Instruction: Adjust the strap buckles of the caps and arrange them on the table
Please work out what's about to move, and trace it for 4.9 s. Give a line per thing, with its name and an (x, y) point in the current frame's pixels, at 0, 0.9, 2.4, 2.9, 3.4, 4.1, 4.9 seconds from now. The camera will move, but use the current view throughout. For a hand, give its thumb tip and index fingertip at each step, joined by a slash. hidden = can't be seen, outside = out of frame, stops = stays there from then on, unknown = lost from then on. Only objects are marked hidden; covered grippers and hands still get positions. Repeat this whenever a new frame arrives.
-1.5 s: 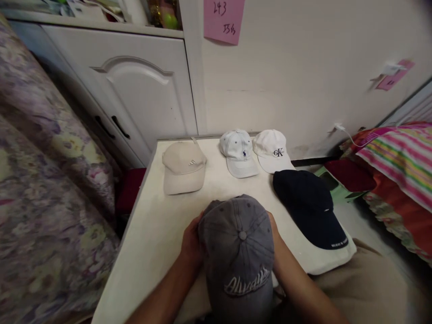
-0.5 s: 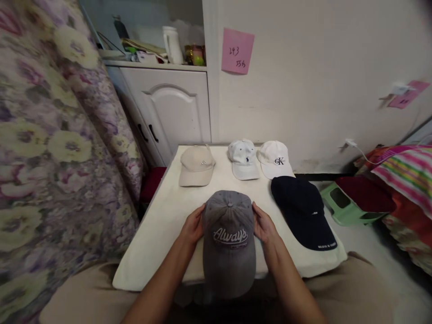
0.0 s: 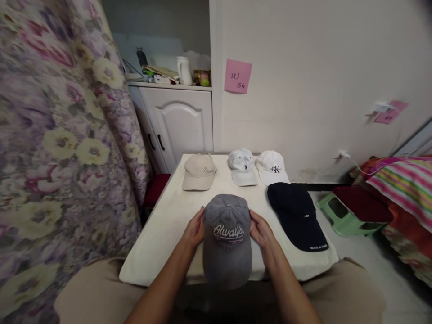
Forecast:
gray Always cap: (227, 238) (225, 242) (251, 200) (253, 208) (254, 212) stops
left hand: (208, 209)/(214, 203) (208, 223)/(212, 217) unknown
right hand: (248, 212)/(245, 208) (259, 237)/(259, 232) (262, 221)/(262, 217) (269, 233)/(270, 227) (271, 236)/(277, 229) (273, 238)/(279, 231) (274, 238)/(280, 230)

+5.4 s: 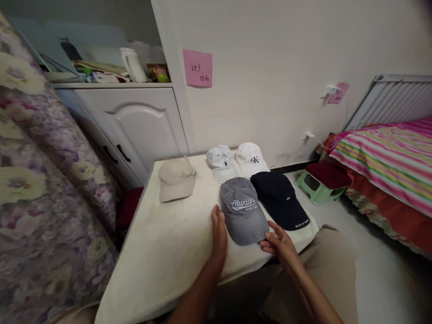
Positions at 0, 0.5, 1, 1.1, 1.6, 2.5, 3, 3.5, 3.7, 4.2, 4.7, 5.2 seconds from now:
beige cap: (177, 179) (177, 179) (177, 179) (177, 179) (177, 179) (175, 180) (166, 188) (151, 203) (149, 204) (170, 220) (172, 227) (182, 271)
left hand: (220, 212)/(217, 204) (224, 213)/(222, 206) (196, 216)/(198, 212) (188, 215)/(189, 212) (164, 222)/(164, 219) (162, 222)/(164, 220) (144, 215)/(148, 211) (119, 215)/(121, 205) (110, 214)/(115, 204) (126, 224)/(132, 209) (128, 235)/(137, 228) (129, 254)/(134, 260)
right hand: (263, 232)/(269, 222) (263, 233)/(268, 225) (262, 236)/(263, 237) (243, 239)/(245, 241) (182, 208)/(184, 207) (180, 194)/(184, 195) (176, 211)/(178, 206) (173, 226)/(173, 218) (176, 225)/(177, 216) (184, 207)/(179, 213) (191, 219)/(192, 213) (207, 236)/(201, 231)

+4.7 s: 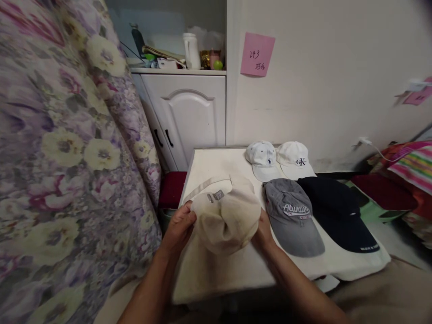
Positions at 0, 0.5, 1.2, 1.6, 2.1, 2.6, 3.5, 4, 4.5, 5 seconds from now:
beige cap: (225, 214) (257, 266) (283, 277) (269, 287) (274, 260) (279, 268) (278, 300) outside outside outside
left hand: (197, 214)/(200, 209) (213, 236)/(211, 241) (252, 259)/(242, 243) (252, 247)/(239, 240) (249, 224)/(243, 228) (257, 220)/(253, 228) (250, 257)/(247, 252) (250, 284)/(251, 277) (239, 292)/(241, 280) (243, 289)/(240, 278)
right hand: (246, 210)/(243, 204) (296, 236)/(276, 227) (327, 229)/(313, 222) (307, 205)/(292, 210) (282, 192)/(269, 202) (273, 218)/(260, 207) (282, 208)/(268, 220) (298, 236)/(282, 251) (287, 285)/(289, 295) (273, 283)/(272, 293)

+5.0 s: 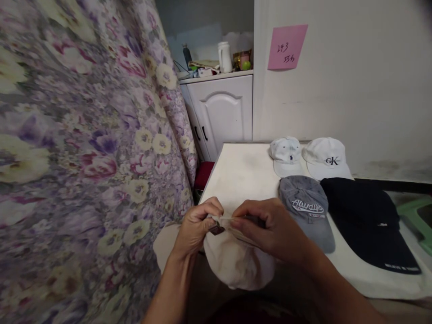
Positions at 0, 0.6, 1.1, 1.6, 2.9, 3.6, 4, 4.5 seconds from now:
beige cap: (239, 255) (240, 255) (240, 258) (241, 258) (251, 256) (253, 259) stops
left hand: (214, 222)/(220, 223) (218, 221)/(224, 222) (222, 219)/(226, 223) (225, 216)/(227, 224) (239, 214)/(233, 223) (246, 220)/(239, 225) (247, 220)/(239, 228) (250, 219)/(240, 230)
right hand: (231, 224)/(232, 231) (232, 224)/(233, 231) (233, 223)/(232, 229) (235, 223)/(235, 231) (247, 219)/(253, 224) (247, 221)/(253, 229) (258, 227)/(261, 231) (257, 226)/(263, 232)

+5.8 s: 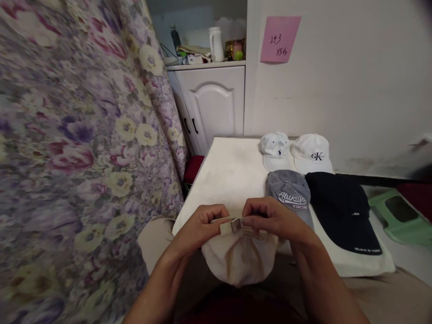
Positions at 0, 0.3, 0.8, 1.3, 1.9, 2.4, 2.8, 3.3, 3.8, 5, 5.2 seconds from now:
beige cap: (239, 253) (240, 253) (241, 253) (242, 251) (240, 252) (242, 252) (243, 252) (245, 251) (242, 250) (240, 240) (242, 241)
left hand: (236, 223)/(224, 229) (239, 222)/(225, 230) (239, 218)/(227, 230) (229, 206)/(232, 229) (239, 226)/(229, 229) (241, 223)/(229, 229) (243, 222)/(232, 231) (235, 213)/(230, 231) (238, 218)/(230, 226) (225, 213)/(223, 216) (225, 219)/(223, 218)
right hand: (242, 223)/(247, 226) (241, 223)/(247, 227) (238, 230)/(239, 223) (239, 229)/(241, 223) (246, 221)/(249, 225) (242, 226)/(246, 224) (240, 230)/(241, 224) (240, 232)/(242, 225) (249, 219)/(252, 221) (264, 204)/(252, 205) (267, 207)/(254, 204)

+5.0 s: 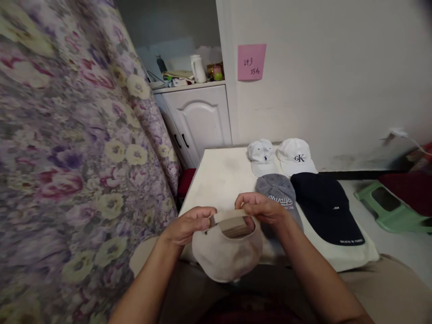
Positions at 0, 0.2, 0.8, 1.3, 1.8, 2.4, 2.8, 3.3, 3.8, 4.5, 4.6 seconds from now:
beige cap: (227, 247) (228, 247) (212, 194) (224, 220) (233, 229) (238, 229) stops
left hand: (211, 222)/(211, 225) (211, 228)/(211, 228) (197, 178)/(197, 180) (240, 217)/(234, 219) (252, 225)/(244, 221) (241, 211)/(242, 212) (241, 214)/(242, 210) (247, 227)/(248, 213) (245, 228)/(248, 215) stops
right hand: (246, 210)/(237, 211) (249, 212)/(239, 211) (235, 182)/(225, 172) (245, 236)/(239, 225) (252, 236)/(252, 230) (249, 218)/(250, 220) (249, 220)/(251, 223) (250, 221)/(249, 223) (251, 223)/(248, 222) (248, 219)/(248, 217) (249, 220)/(249, 215)

